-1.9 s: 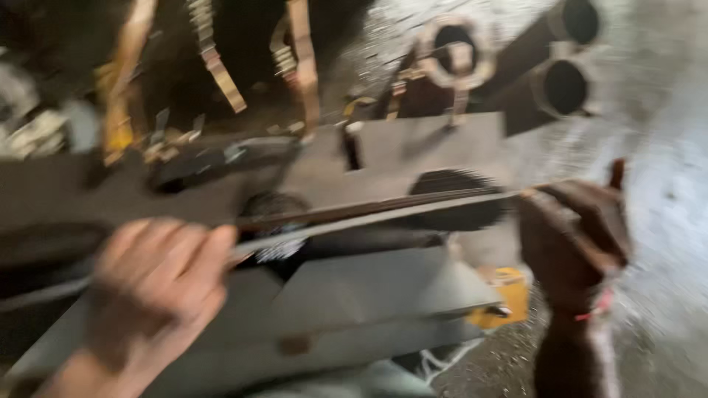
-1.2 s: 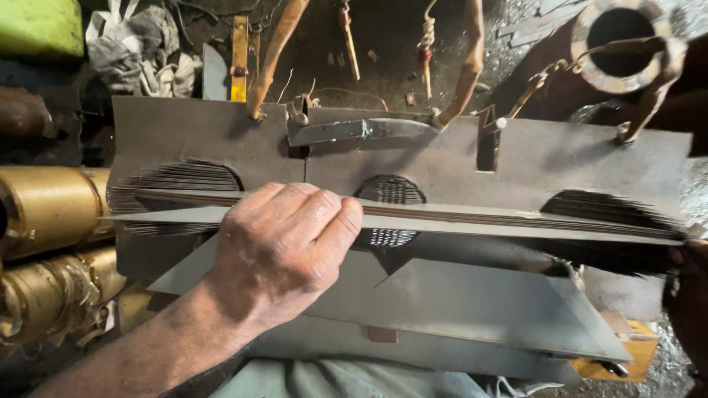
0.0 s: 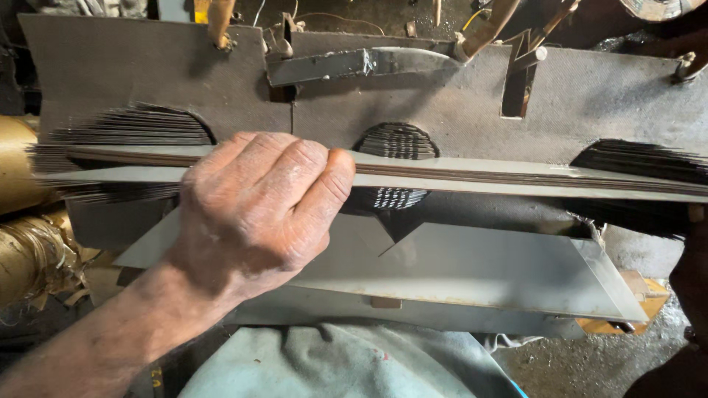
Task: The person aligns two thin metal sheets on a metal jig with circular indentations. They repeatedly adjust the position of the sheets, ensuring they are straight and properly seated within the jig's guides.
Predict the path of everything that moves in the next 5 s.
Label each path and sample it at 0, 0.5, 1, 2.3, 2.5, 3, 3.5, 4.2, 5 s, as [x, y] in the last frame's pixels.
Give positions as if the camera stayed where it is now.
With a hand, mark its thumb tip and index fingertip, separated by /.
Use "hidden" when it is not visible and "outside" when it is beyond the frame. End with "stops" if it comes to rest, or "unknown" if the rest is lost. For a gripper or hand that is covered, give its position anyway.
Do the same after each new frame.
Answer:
long thin grey metal sheet: [382, 181] [378, 168] [383, 172] [381, 178] [384, 174] [381, 169] [391, 139] [358, 145] [314, 110]
left hand: [331, 164]/[344, 149] [323, 137]/[339, 127] [320, 141]/[340, 125] [92, 173]/[86, 156] [98, 164]/[89, 156] [101, 155]/[95, 148] [80, 138]/[11, 106] [136, 167]/[78, 133] [96, 154]/[66, 140]

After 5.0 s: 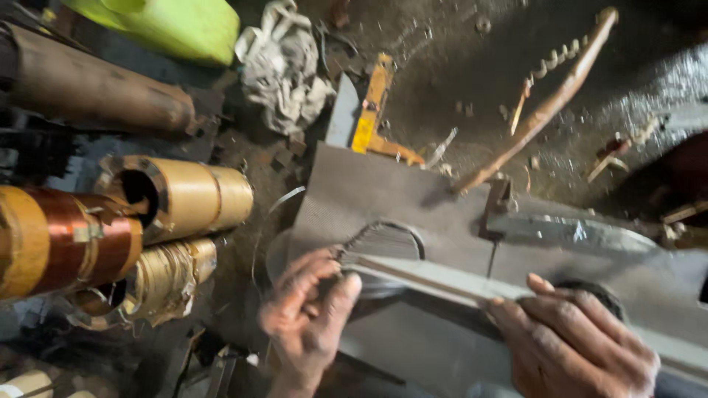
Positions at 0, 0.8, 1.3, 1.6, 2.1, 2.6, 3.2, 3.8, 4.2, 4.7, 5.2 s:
long thin grey metal sheet: [559, 321] [565, 340] [570, 341] [574, 345] [568, 341] [558, 334] [575, 323] [614, 364] [595, 345] [595, 343] [601, 354]
left hand: [350, 283]/[334, 269] [341, 282]/[332, 270] [338, 281]/[328, 269] [337, 280]/[326, 267] [336, 278]/[327, 267] [344, 291]/[332, 275] [353, 280]/[331, 259] [456, 320]/[467, 317] [428, 287]/[455, 294] [435, 296]/[451, 303] [444, 310]/[460, 312]
right hand: [515, 301]/[499, 294] [519, 323]/[495, 307] [514, 321]/[493, 306] [512, 327]/[489, 309] [509, 347]/[502, 323] [509, 326]/[499, 310] [486, 284]/[477, 265] outside outside outside outside

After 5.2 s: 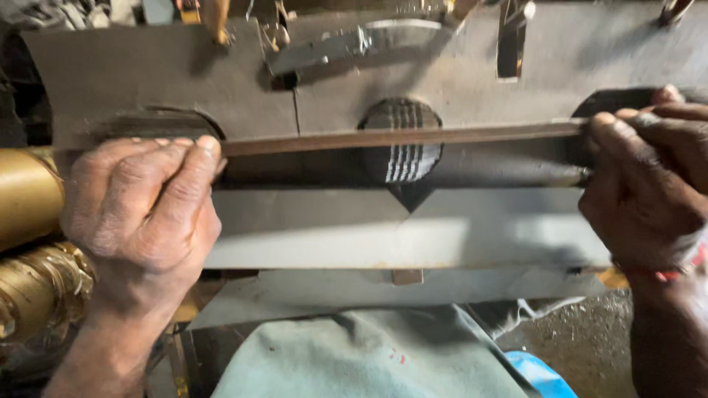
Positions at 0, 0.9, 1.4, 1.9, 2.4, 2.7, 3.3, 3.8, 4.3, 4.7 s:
left hand: [213, 155]/[217, 146] [254, 160]/[243, 106] [252, 164]/[253, 138] [235, 177]/[252, 142] [245, 156]/[250, 138] [244, 166]/[250, 139] [246, 156]/[250, 133] [246, 160]/[247, 135] [251, 157]/[250, 136] [232, 153]/[240, 131]
right hand: [609, 141]/[597, 125] [512, 153]/[527, 54] [492, 157]/[466, 137] [505, 177]/[468, 136] [516, 176]/[469, 132] [518, 164]/[474, 134] [489, 143]/[483, 137] [513, 146]/[483, 128] [511, 142]/[489, 130] [494, 145]/[491, 126]

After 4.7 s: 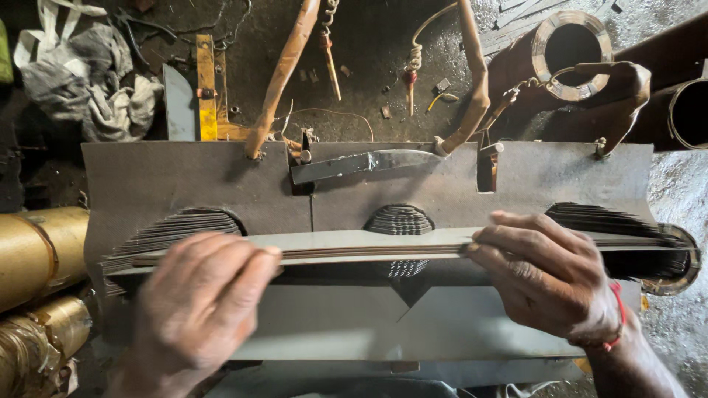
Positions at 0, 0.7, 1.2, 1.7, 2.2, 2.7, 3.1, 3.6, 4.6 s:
long thin grey metal sheet: [393, 255] [395, 265] [395, 263] [395, 257] [393, 275] [391, 267] [391, 267] [393, 272] [389, 268]
left hand: [260, 258]/[274, 246] [227, 280]/[224, 260] [196, 284]/[189, 265] [263, 265]/[270, 253] [248, 301]/[272, 279] [264, 272]/[274, 263] [265, 275]/[281, 259] [256, 279]/[278, 263] [358, 262]/[366, 243]
right hand: [480, 257]/[478, 245] [603, 262]/[617, 253] [603, 259]/[623, 252] [584, 252]/[606, 251] [602, 272]/[620, 275] [594, 275]/[609, 275] [594, 275]/[608, 274] [597, 275]/[611, 270] [596, 268]/[607, 262]

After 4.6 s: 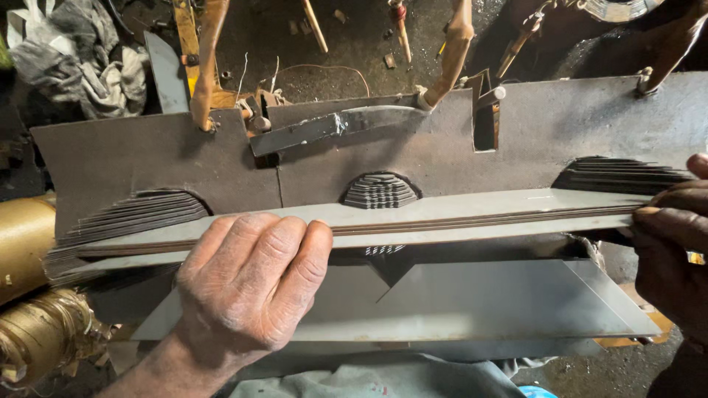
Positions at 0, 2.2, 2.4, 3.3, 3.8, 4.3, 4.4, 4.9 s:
long thin grey metal sheet: [378, 238] [344, 197] [363, 205] [358, 206] hidden hidden hidden hidden
long thin grey metal sheet: [385, 310] [385, 310] [385, 310] [383, 298] [372, 210] [415, 235] [422, 235] [425, 243]
left hand: [316, 241]/[320, 220] [194, 209]/[199, 187] [289, 228]/[302, 210] [300, 275]/[333, 247] [388, 276]/[441, 240] [458, 259]/[501, 215] [479, 235]/[522, 209] [475, 244]/[492, 217]
right hand: [631, 228]/[645, 222] [590, 241]/[599, 215] [628, 246]/[671, 238] [620, 323]/[617, 316] outside [638, 250]/[694, 219] [641, 252]/[692, 222] [634, 257]/[679, 224]

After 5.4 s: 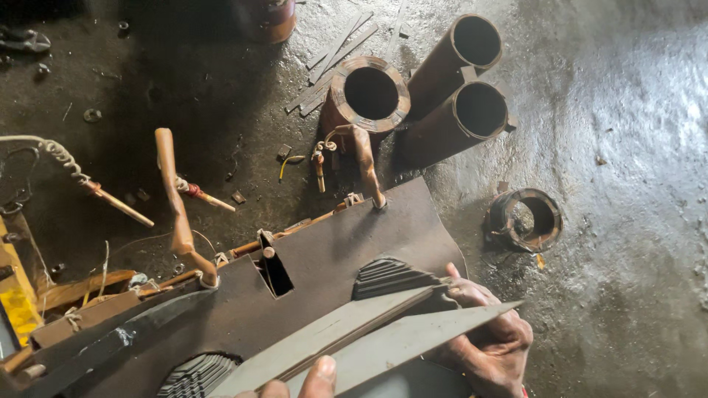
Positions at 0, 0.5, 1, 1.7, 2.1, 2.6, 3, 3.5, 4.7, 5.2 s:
long thin grey metal sheet: [293, 387] [279, 373] [268, 375] [253, 395] outside outside [219, 391] outside hidden hidden
right hand: [444, 331]/[453, 295] [435, 329]/[443, 294] [432, 330]/[442, 288] [477, 312]/[501, 304] [454, 295]/[455, 301] [450, 273]/[454, 275] [464, 276]/[464, 270] [463, 287]/[459, 279] unknown

